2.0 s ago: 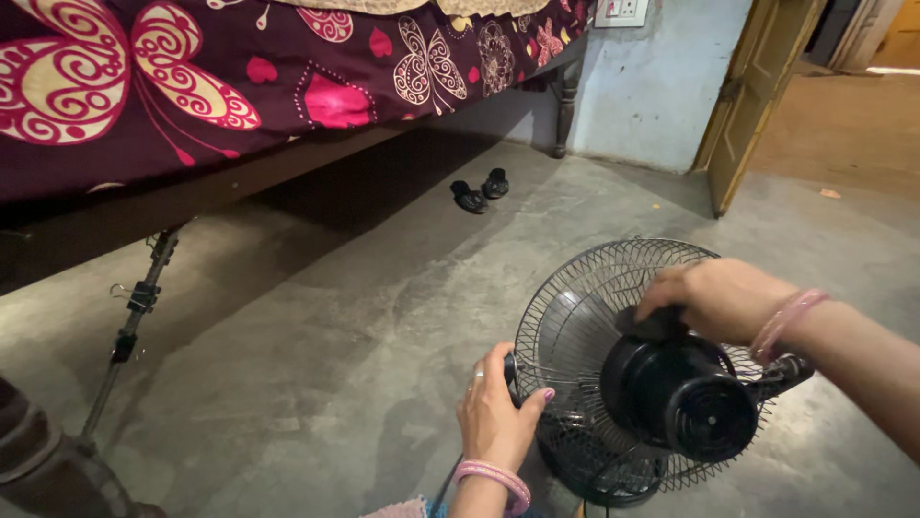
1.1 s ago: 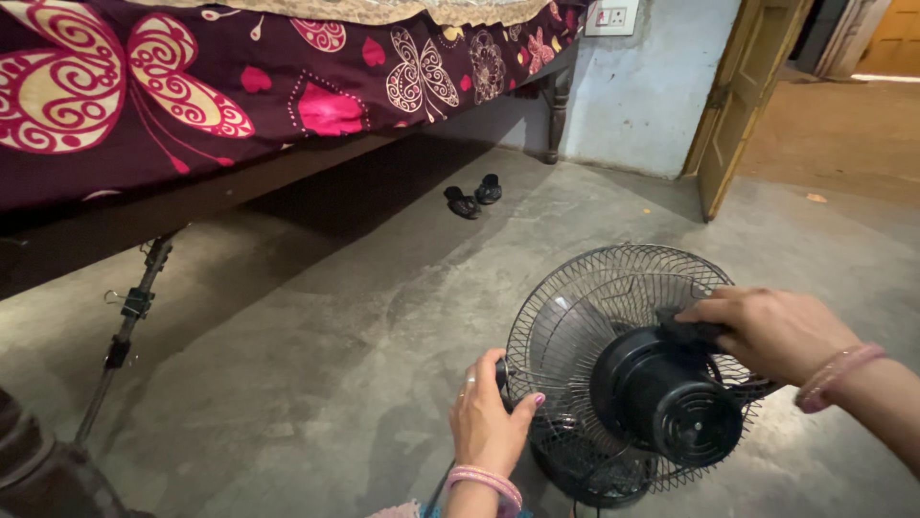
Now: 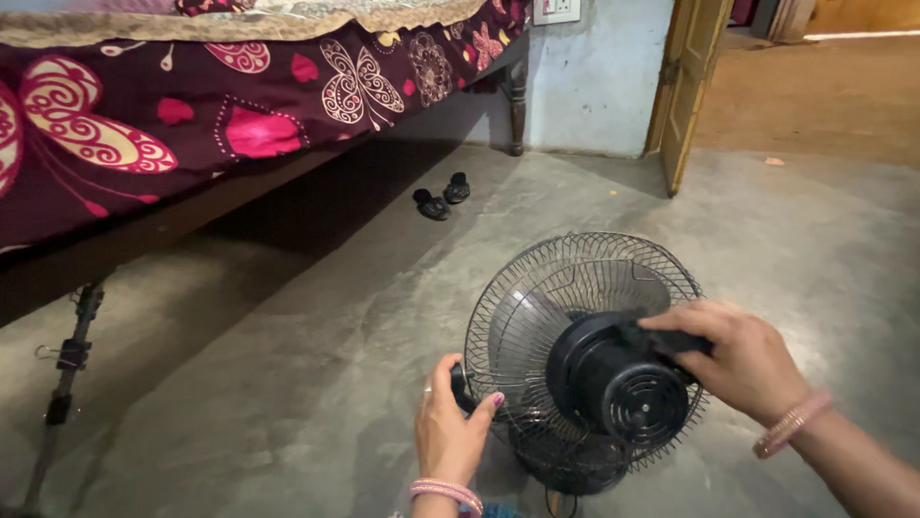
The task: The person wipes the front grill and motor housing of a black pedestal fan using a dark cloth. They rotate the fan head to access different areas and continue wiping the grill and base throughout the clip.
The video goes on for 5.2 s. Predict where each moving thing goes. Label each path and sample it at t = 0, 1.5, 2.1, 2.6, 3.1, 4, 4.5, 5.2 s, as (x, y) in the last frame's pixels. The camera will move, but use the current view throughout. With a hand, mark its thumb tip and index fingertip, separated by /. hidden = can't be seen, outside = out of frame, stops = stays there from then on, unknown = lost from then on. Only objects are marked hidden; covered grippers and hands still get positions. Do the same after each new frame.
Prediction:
black electric fan: (586, 363) (588, 357) (590, 361) (598, 363) (601, 355) stops
dark cloth: (664, 340) (577, 398) (713, 368) (651, 361) (668, 370) (669, 413) (658, 419) (667, 401)
left hand: (498, 398)/(455, 353) (497, 395)/(453, 352) (502, 394)/(453, 352) (621, 411)/(571, 344) (629, 418)/(576, 352) (617, 410)/(569, 353) (621, 411)/(571, 356) (623, 455)/(591, 340)
right hand: (672, 354)/(650, 324) (579, 440)/(577, 436) (690, 358)/(674, 346) (668, 374)/(642, 358) (668, 380)/(650, 357) (663, 405)/(657, 390) (655, 410)/(655, 392) (671, 418)/(684, 375)

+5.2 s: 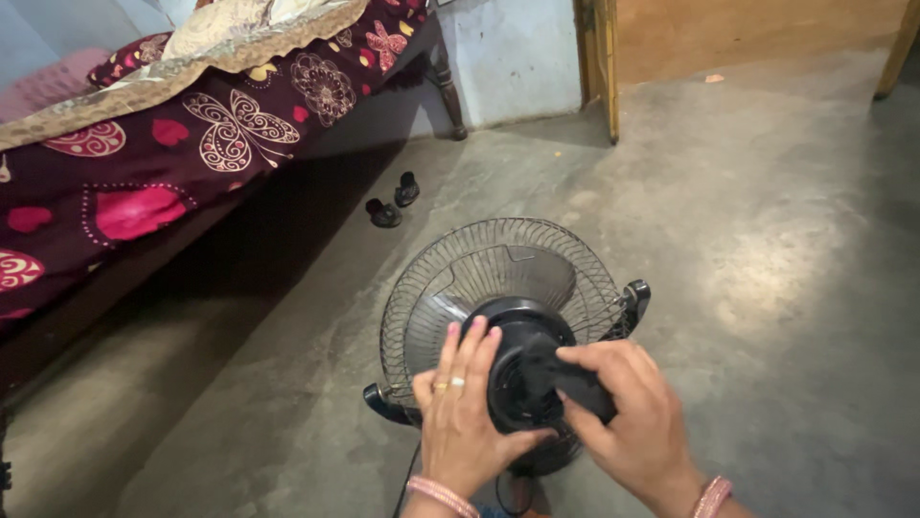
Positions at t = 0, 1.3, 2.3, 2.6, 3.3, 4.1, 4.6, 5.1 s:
black electric fan: (503, 341) (486, 348) (486, 355) (474, 362) (487, 349) (475, 356) (480, 355) (478, 364)
dark cloth: (563, 381) (508, 420) (552, 391) (575, 362) (515, 320) (483, 346) (462, 375) (500, 308)
left hand: (546, 438)/(488, 334) (544, 430)/(495, 336) (537, 444)/(491, 341) (579, 460)/(516, 360) (483, 336)/(519, 300) (461, 368)/(485, 328) (445, 401)/(460, 354) (480, 321)/(501, 290)
right hand: (572, 396)/(573, 352) (525, 443)/(505, 395) (556, 408)/(555, 367) (575, 372)/(580, 332) (526, 427)/(536, 336) stops

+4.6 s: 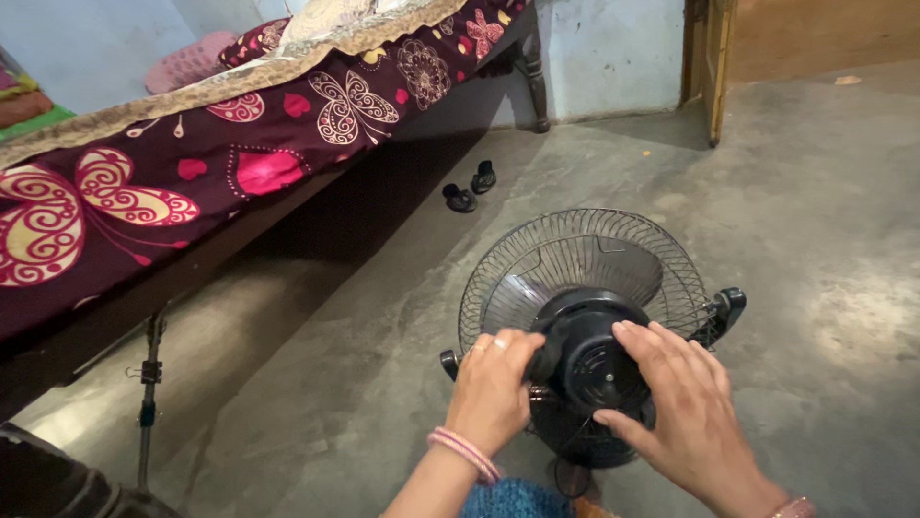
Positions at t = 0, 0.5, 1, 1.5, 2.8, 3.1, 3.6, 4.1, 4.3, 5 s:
black electric fan: (584, 331) (582, 338) (583, 340) (581, 332) (554, 313) (554, 313) (572, 313) (569, 328) (561, 331) (558, 341)
dark cloth: (542, 357) (586, 298) (540, 316) (548, 316) (632, 284) (695, 230) (622, 315) (599, 373) (598, 385) (611, 385)
left hand: (522, 378)/(542, 336) (565, 309)/(590, 281) (523, 337)/(530, 307) (532, 341)/(533, 307) (627, 324)/(615, 268) (563, 288)/(527, 213) (560, 297)/(523, 224) (569, 305)/(529, 231) (570, 313)/(526, 225) (572, 323)/(529, 230)
right hand: (603, 415)/(626, 327) (601, 413)/(625, 324) (605, 415)/(629, 323) (601, 420)/(625, 329) (629, 302)/(628, 260) (690, 232)/(699, 204) (622, 338)/(612, 286) (615, 421)/(574, 333) (612, 434)/(578, 353) (611, 428)/(598, 362)

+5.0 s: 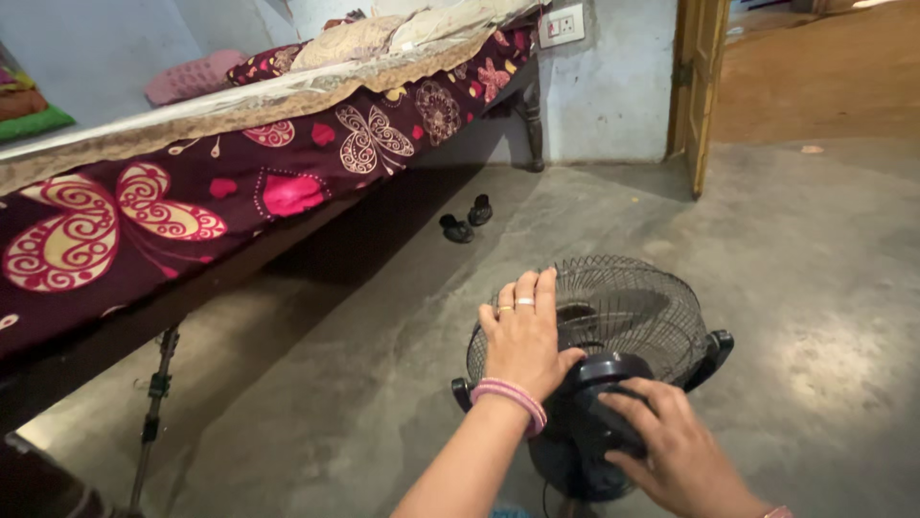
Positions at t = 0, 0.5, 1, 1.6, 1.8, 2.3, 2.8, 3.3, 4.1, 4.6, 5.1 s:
black electric fan: (589, 374) (589, 374) (589, 369) (585, 365) (582, 367) (586, 363) (609, 356) (628, 349) (618, 346) (633, 347) (641, 345)
dark cloth: (615, 417) (653, 345) (663, 323) (662, 288) (626, 294) (694, 297) (671, 313) (685, 295) (660, 357) (704, 316) (699, 316)
left hand: (581, 357)/(546, 268) (580, 354)/(543, 266) (594, 348)/(543, 270) (595, 353)/(546, 273) (593, 352)/(544, 271) (594, 353)/(540, 269) (647, 345)/(609, 252) (655, 344)/(617, 261) (635, 336)/(601, 260) (648, 339)/(610, 259) (646, 337)/(610, 257)
right hand: (614, 459)/(604, 395) (659, 372)/(646, 321) (681, 350)/(664, 300) (694, 317)/(658, 272) (665, 315)/(635, 273) (719, 317)/(699, 276) (665, 339)/(668, 287) (685, 303)/(678, 277) (658, 356)/(657, 335) (692, 319)/(697, 306) (692, 314)/(697, 303)

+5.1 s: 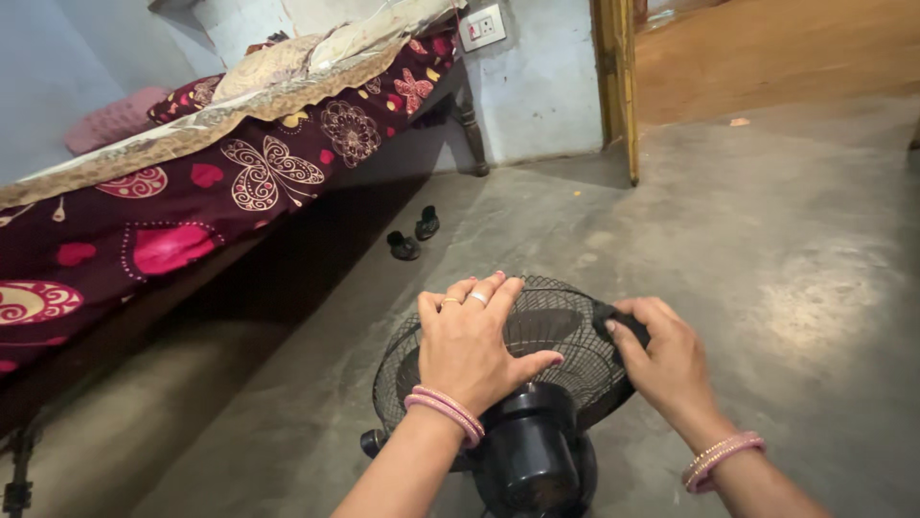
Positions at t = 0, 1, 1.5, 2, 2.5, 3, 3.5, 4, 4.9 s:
dark cloth: (620, 325) (618, 318) (623, 313) (630, 311) (633, 331) (633, 337) (639, 341) (640, 363) (660, 377)
right hand: (612, 324)/(616, 312) (616, 319)/(619, 314) (621, 311)/(626, 303) (626, 310)/(631, 305) (624, 326)/(625, 321) (627, 331)/(628, 329) (631, 333)/(632, 335) (640, 351)/(642, 343) (652, 375)/(662, 363)

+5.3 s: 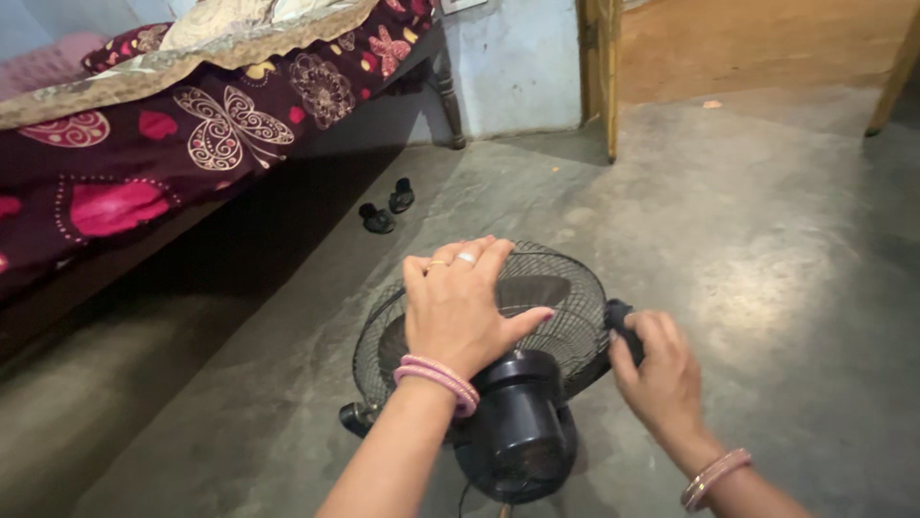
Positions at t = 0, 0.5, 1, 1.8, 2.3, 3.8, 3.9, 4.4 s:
dark cloth: (622, 329) (635, 325) (639, 335) (593, 366) (640, 342) (589, 388) (577, 381) (612, 364)
right hand: (616, 336)/(628, 323) (626, 325)/(634, 312) (634, 329)/(643, 318) (584, 365)/(593, 351) (636, 334)/(650, 327) (589, 368)/(597, 360) (568, 379)/(571, 377) (619, 343)/(619, 340)

